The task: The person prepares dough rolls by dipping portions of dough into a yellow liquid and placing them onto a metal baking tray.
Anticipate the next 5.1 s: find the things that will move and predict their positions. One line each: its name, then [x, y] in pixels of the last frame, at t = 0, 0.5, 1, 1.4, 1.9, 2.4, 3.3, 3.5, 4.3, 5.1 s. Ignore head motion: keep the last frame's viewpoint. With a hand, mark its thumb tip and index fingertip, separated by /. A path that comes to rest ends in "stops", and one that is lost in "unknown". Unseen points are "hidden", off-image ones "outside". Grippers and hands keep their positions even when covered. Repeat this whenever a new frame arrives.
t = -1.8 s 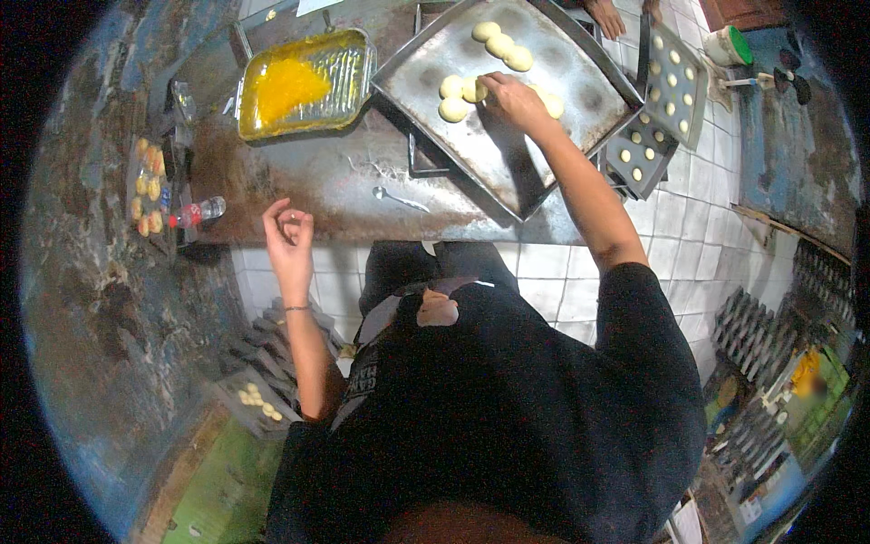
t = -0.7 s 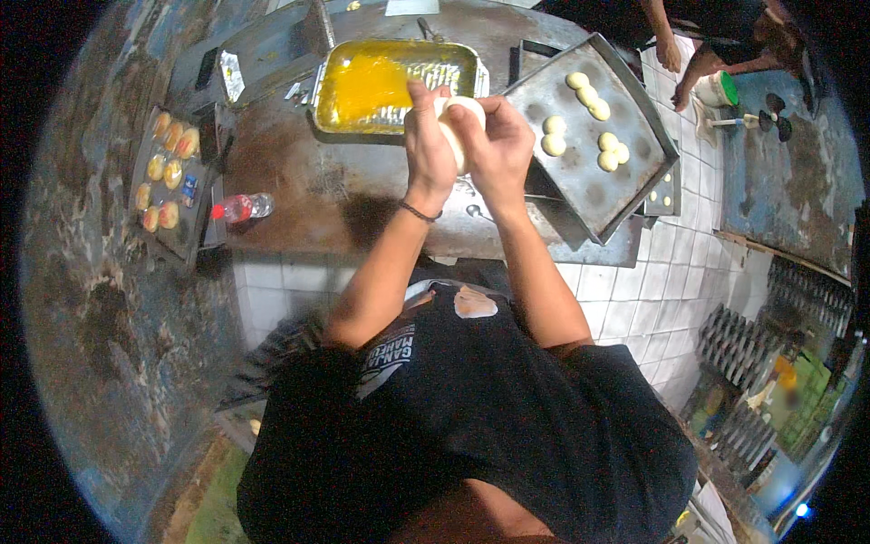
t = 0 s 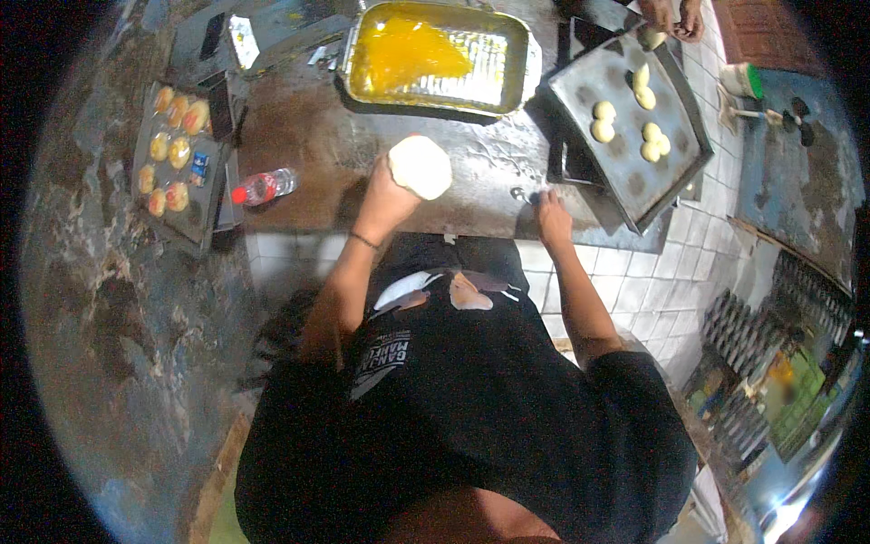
metal spoon: [531, 197] [440, 95] [418, 89] [416, 94] [389, 120] [478, 170] [495, 192] stops
pale dough ball: [420, 167] [309, 187] [295, 191] [298, 176] [354, 121] [381, 144] [413, 132] [431, 127] [672, 168] [685, 195]
left hand: [429, 176]/[416, 146] [329, 196]/[318, 176] [321, 192]/[318, 183] [328, 168]/[318, 166] [387, 132]/[367, 113] [409, 155]/[396, 138] [405, 123]/[426, 118] [427, 127]/[441, 112] [678, 159]/[673, 138] [665, 195]/[680, 164]
right hand: [534, 204]/[544, 194] [453, 109]/[444, 95] [427, 95]/[421, 82] [425, 94]/[420, 89] [423, 137]/[394, 118] [474, 185]/[483, 158] [417, 164]/[407, 102] [452, 131]/[450, 105] [641, 180]/[634, 136] [676, 205]/[680, 181]

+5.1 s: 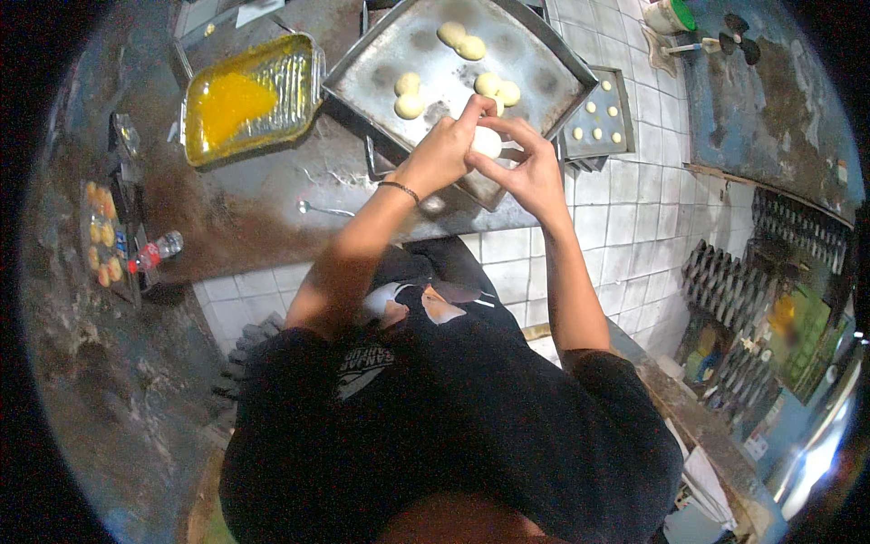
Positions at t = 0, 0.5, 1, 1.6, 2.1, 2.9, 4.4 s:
metal spoon: [325, 209] [325, 209] [325, 209] [325, 209] [325, 209] [326, 212] [174, 170]
pale dough ball: [484, 143] [468, 155] [476, 152] stops
pale dough ball: [489, 107] [489, 107] [491, 105] [327, 130] [183, 194] [171, 220] [175, 193]
left hand: [482, 153]/[486, 105] [364, 196]/[331, 149] [360, 198]/[334, 163] [301, 92]/[332, 115] [182, 165]/[195, 151] [182, 223]/[186, 210] [194, 186]/[189, 180]
right hand: [473, 161]/[480, 126] [453, 166]/[468, 126] [494, 118]/[494, 107] [327, 145]/[340, 134] [165, 177]/[180, 178] [347, 212]/[343, 201] [204, 163]/[202, 158]

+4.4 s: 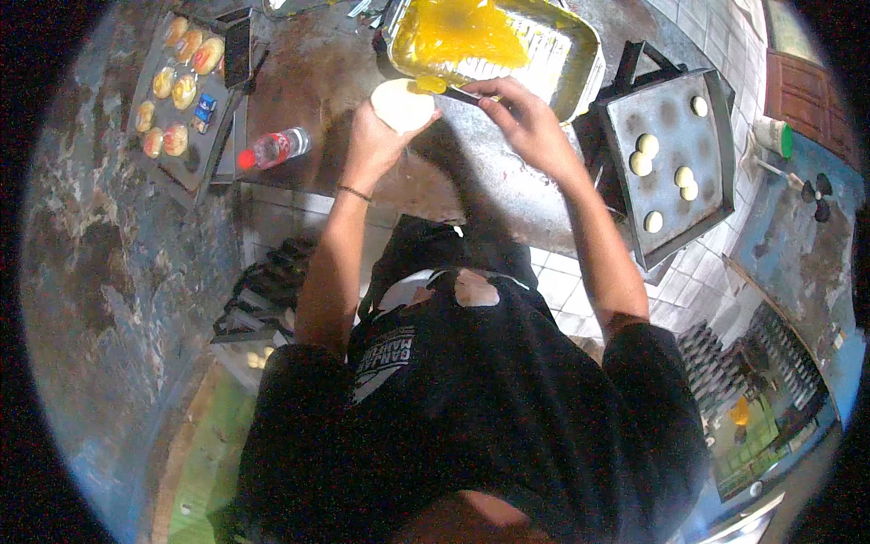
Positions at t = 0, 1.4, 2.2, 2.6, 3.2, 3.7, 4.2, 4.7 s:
metal spoon: [453, 87] [507, 206] stops
pale dough ball: [402, 105] [513, 177] [526, 187] [506, 169] [607, 178] [723, 249] [692, 219] [663, 114]
left hand: [436, 113]/[417, 96] [514, 183]/[520, 156] [502, 153]/[523, 141] [511, 159]/[520, 145] [636, 182]/[621, 145] [729, 265]/[746, 222] [680, 222]/[695, 186] [564, 207]/[545, 162]
right hand: [485, 103]/[475, 92] [543, 197]/[537, 163] [531, 194]/[547, 149] [518, 215]/[547, 144] [609, 187]/[602, 158] [690, 265]/[692, 233] [687, 225]/[690, 204] [646, 112]/[662, 93]

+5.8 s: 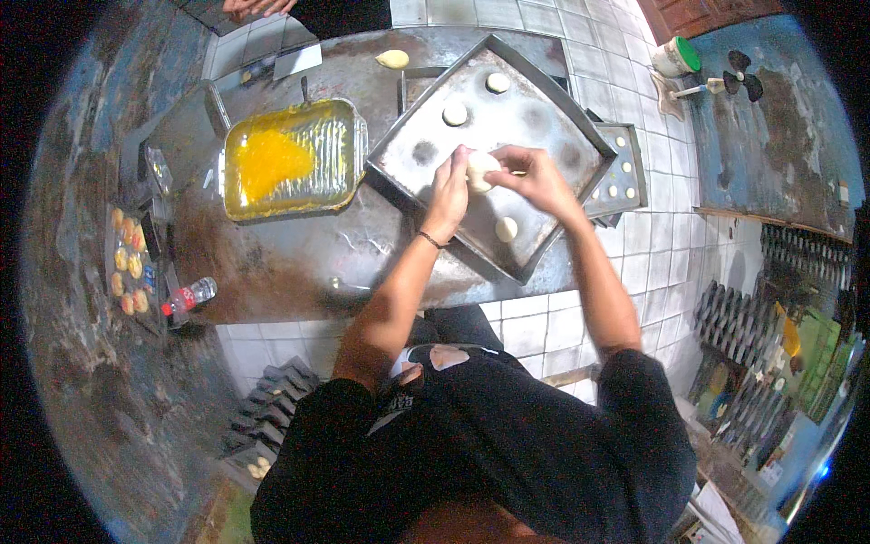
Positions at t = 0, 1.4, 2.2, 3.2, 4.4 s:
metal spoon: [351, 286] [368, 284] [329, 168] [248, 240] hidden
pale dough ball: [481, 170] [239, 271] [194, 280] [216, 245] [207, 285]
left hand: [459, 149]/[477, 163] [260, 278]/[238, 257] [219, 276]/[211, 271] [242, 243]/[233, 231] [222, 256]/[235, 242]
right hand: [490, 177]/[488, 164] [377, 288]/[376, 275] [347, 178]/[334, 162] [287, 269]/[255, 246] [216, 305]/[185, 265]

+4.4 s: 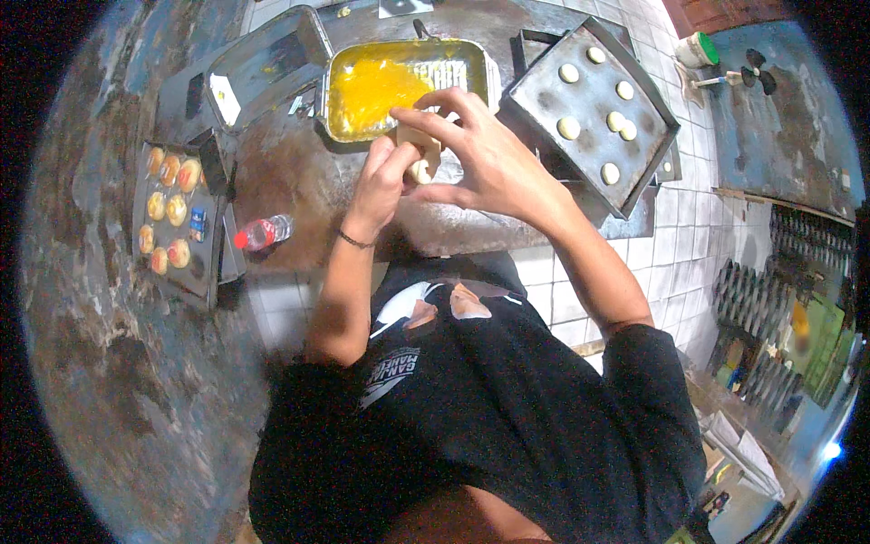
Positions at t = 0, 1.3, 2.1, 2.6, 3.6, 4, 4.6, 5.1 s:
metal spoon: hidden hidden [487, 217] [487, 217] [487, 217] [487, 217] [480, 216] [438, 98]
pale dough ball: [419, 152] [612, 122] [550, 100] [543, 104] stops
pale dough ball: [568, 128] [568, 128] [568, 128] [568, 128] [506, 120] [449, 130] [380, 197] [328, 210]
left hand: [409, 138]/[418, 129] [632, 140]/[620, 97] [545, 139]/[507, 88] [511, 186]/[486, 149] [484, 78]/[504, 113] [410, 96]/[426, 102] [393, 213]/[387, 185] [349, 212]/[344, 203]
right hand: [419, 181]/[407, 115] [587, 132]/[577, 115] [545, 111]/[541, 92] [535, 96]/[526, 82] [498, 112]/[504, 107] [456, 105]/[444, 117] [488, 221]/[485, 210] [454, 110]/[443, 99]

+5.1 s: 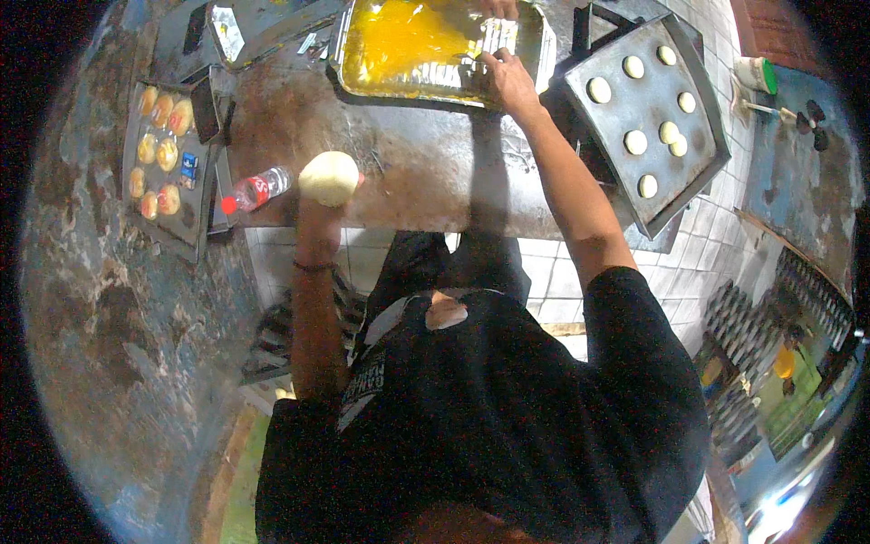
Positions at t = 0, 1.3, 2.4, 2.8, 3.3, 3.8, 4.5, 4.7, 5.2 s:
metal spoon: [478, 56] [483, 177] [490, 239] [490, 239] [490, 239] [490, 239] hidden hidden hidden
pale dough ball: [329, 178] [377, 115] [443, 184] [429, 182] [419, 187] [456, 173] [688, 192] [698, 207] [683, 144]
left hand: [352, 184]/[348, 171] [400, 124]/[397, 112] [449, 226]/[448, 149] [423, 182]/[439, 153] [414, 194]/[430, 162] [442, 172]/[458, 129] [729, 227]/[738, 159] [728, 216]/[734, 164] [675, 162]/[681, 113]
right hand: [495, 73]/[483, 58] [496, 195]/[497, 180] [462, 182]/[461, 168] [438, 239]/[438, 153] [451, 204]/[449, 160] [479, 189]/[475, 149] [681, 216]/[684, 177] [689, 222]/[691, 199] [686, 155]/[687, 137]

